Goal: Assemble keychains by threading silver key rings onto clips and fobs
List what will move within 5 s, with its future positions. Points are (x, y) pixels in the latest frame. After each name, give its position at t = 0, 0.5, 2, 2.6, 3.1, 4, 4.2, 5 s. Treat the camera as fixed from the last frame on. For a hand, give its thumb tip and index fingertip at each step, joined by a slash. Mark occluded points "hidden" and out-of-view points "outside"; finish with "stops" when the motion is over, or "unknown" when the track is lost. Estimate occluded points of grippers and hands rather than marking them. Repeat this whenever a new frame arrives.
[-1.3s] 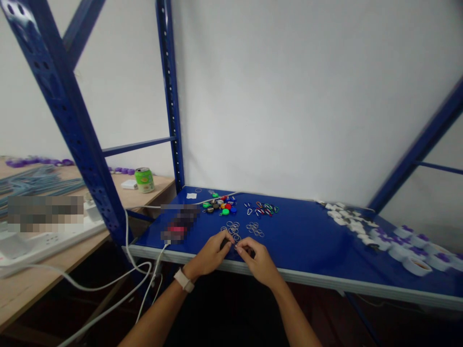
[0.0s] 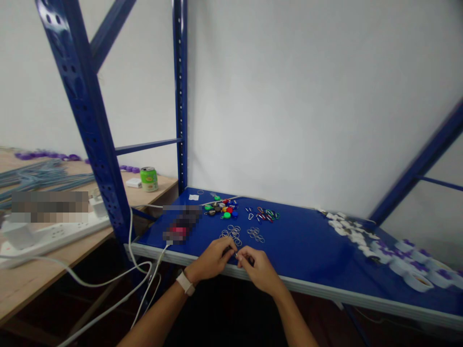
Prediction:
black round fob: (226, 251) (226, 251) (225, 250) (224, 251) (220, 243) (222, 245) stops
silver key ring: (236, 254) (236, 253) (237, 251) (236, 250) (235, 244) (235, 249) (236, 246) (236, 243)
left hand: (234, 251)/(237, 256) (233, 250)/(237, 254) (233, 251)/(236, 255) (236, 254)/(237, 258) (233, 243)/(231, 245) (232, 246)/(234, 247) stops
right hand: (238, 255)/(238, 264) (240, 252)/(239, 260) (242, 251)/(238, 257) (244, 252)/(242, 259) (236, 247)/(237, 245) (237, 246)/(237, 247) (237, 243)/(237, 244) (238, 239)/(237, 240)

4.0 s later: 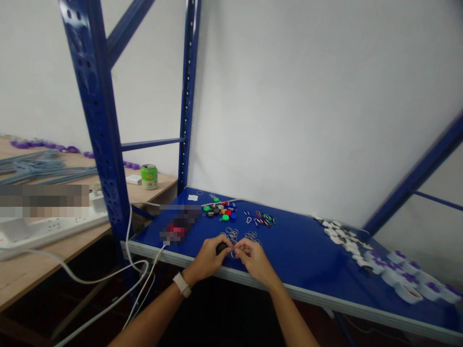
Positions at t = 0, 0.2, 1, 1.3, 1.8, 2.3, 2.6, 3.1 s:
black round fob: (221, 248) (221, 248) (222, 249) (221, 249) (220, 248) (221, 252) (225, 249) (229, 240)
silver key ring: (234, 252) (234, 249) (235, 246) (234, 244) (234, 246) (234, 246) (240, 246) (237, 239)
left hand: (231, 248)/(233, 250) (231, 247)/(233, 249) (231, 248)/(233, 251) (231, 246)/(232, 249) (231, 247)/(231, 250) (230, 250)/(232, 252) (232, 253)/(235, 249) (234, 245)/(241, 237)
right hand: (235, 249)/(235, 250) (236, 246)/(236, 247) (237, 242)/(235, 243) (240, 247)/(231, 246) (235, 242)/(234, 249) (242, 245)/(237, 248) (242, 239)/(243, 250) (258, 240)/(253, 239)

